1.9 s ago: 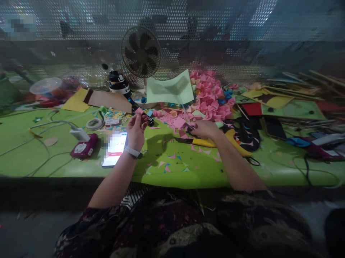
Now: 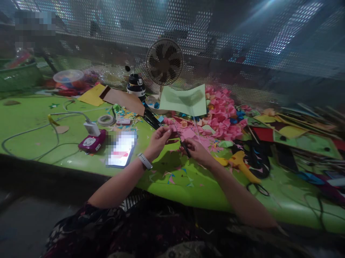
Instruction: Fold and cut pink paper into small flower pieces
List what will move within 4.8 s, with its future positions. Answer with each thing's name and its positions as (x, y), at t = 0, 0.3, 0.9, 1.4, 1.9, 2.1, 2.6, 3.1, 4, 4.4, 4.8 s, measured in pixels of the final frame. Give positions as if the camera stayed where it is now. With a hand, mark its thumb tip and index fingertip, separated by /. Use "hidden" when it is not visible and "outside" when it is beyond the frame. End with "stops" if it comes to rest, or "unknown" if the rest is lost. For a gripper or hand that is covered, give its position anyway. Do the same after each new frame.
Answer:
black-handled scissors: (184, 146) (184, 146) (183, 146) (185, 146) (185, 146) (184, 144) (199, 133) (202, 132) (208, 140) stops
small pink paper flower piece: (173, 130) (172, 129) (172, 128) (174, 131) (173, 130) (173, 130) (173, 131) (174, 133) (183, 141) (184, 139) (212, 123)
left hand: (174, 130)/(171, 132) (173, 129)/(170, 132) (172, 127)/(169, 131) (175, 130)/(172, 133) (174, 129)/(171, 133) (175, 129)/(171, 132) (171, 126)/(170, 129) (173, 130)/(172, 129) (184, 142)/(185, 137) (181, 144)/(182, 137) (177, 179)/(178, 179)
right hand: (176, 151)/(182, 148) (176, 149)/(183, 148) (176, 148)/(183, 149) (177, 148)/(185, 148) (177, 147)/(184, 149) (177, 147)/(184, 149) (198, 137)/(202, 138) (204, 138)/(209, 137) (182, 145)/(179, 137) (185, 138)/(185, 140) (213, 121)/(213, 124)

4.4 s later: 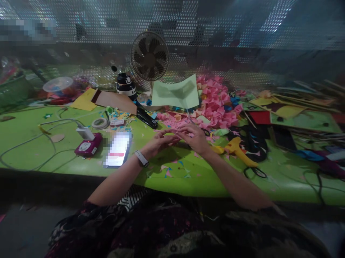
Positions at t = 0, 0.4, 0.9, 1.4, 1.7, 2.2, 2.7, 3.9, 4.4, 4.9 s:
small pink paper flower piece: (177, 132) (203, 112) (201, 113) (188, 124) (175, 133) (175, 131) (175, 134) stops
left hand: (175, 138)/(175, 131) (171, 171)/(173, 171) (186, 135)/(181, 133) (182, 128)/(175, 127) (176, 135)/(172, 134) (173, 133)/(170, 133) (173, 136)/(171, 137) stops
right hand: (177, 131)/(178, 132) (204, 111)/(205, 113) (202, 112)/(204, 115) (185, 126)/(186, 123) (176, 135)/(176, 129) (174, 134)/(179, 130) (174, 137)/(178, 138) (174, 138)/(175, 134) stops

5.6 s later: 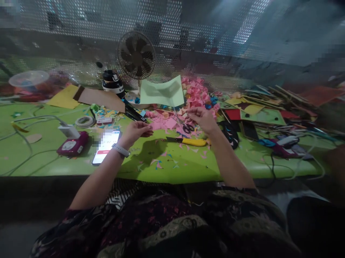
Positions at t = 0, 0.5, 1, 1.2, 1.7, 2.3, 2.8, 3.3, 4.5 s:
small pink paper flower piece: (155, 127) (154, 128) (157, 134) (157, 135) (154, 129) (155, 131) (162, 144) (160, 147) (149, 128)
yellow utility knife: (190, 141) (186, 143) (190, 121) (185, 124) (189, 126) stops
black stapler: (134, 114) (134, 114) (134, 114) (134, 114) (134, 114) (134, 114) (134, 114) (152, 128) (171, 136)
left hand: (155, 126)/(151, 128) (153, 128)/(150, 130) (155, 134)/(152, 135) (157, 135)/(153, 136) (154, 129)/(151, 131) (156, 133)/(152, 133) (160, 143)/(157, 144) (158, 146)/(156, 147) (147, 128)/(145, 130)
right hand: (185, 114)/(188, 113) (190, 146)/(184, 141) (191, 126)/(189, 121) (188, 128)/(186, 121) (199, 119)/(196, 116) (216, 127)/(217, 127) (152, 116)/(154, 116) (157, 130)/(156, 127) (179, 138)/(177, 133)

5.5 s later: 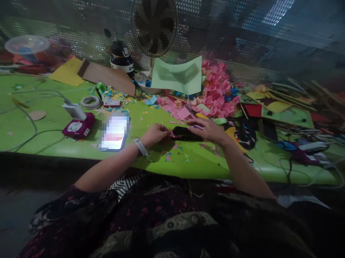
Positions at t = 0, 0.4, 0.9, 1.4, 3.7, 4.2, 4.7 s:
black stapler: (187, 134) (184, 135) (181, 135) stops
left hand: (172, 132)/(171, 136) (172, 132)/(170, 134) (172, 133)/(169, 134) (172, 133)/(169, 134) (194, 114)/(187, 118) (191, 122)/(183, 128) (178, 112)/(180, 107)
right hand: (188, 129)/(185, 125) (163, 115)/(163, 115) (164, 117)/(163, 116) (166, 116)/(165, 118) unknown

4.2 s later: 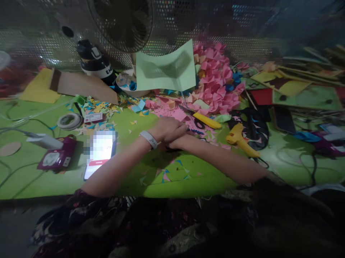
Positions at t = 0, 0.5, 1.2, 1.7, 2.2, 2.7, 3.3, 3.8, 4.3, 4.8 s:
small pink paper flower piece: hidden hidden (166, 143) (164, 126) (160, 123) (161, 124) (162, 124) (164, 132) (161, 135) (160, 119)
black stapler: (174, 147) (177, 151) (190, 156) (186, 170) stops
left hand: (188, 128)/(179, 136) (168, 121)/(171, 114) (167, 144)/(164, 141) (158, 128)/(158, 120) (157, 126)/(154, 116) (158, 127)/(153, 117) (160, 128)/(156, 119) (168, 141)/(164, 124) (167, 141)/(161, 123) (158, 128)/(155, 113)

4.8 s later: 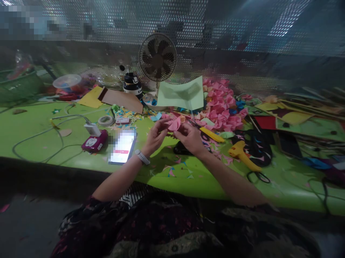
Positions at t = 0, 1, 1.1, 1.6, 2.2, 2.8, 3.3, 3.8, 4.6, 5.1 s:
left hand: (172, 130)/(170, 120) (172, 130)/(173, 125) (172, 130)/(173, 125) (172, 130)/(173, 125) (172, 130)/(171, 123) (171, 131)/(172, 127) (170, 130)/(171, 127) (170, 130)/(172, 126) (171, 130)/(172, 125) (173, 132)/(174, 128)
right hand: (173, 132)/(175, 131) (177, 129)/(177, 128) (177, 129)/(177, 128) (176, 130)/(179, 129) (178, 130)/(178, 122) (178, 130)/(175, 126) (177, 129)/(173, 128) (176, 130)/(172, 129) (175, 131)/(169, 126) (175, 131)/(170, 129)

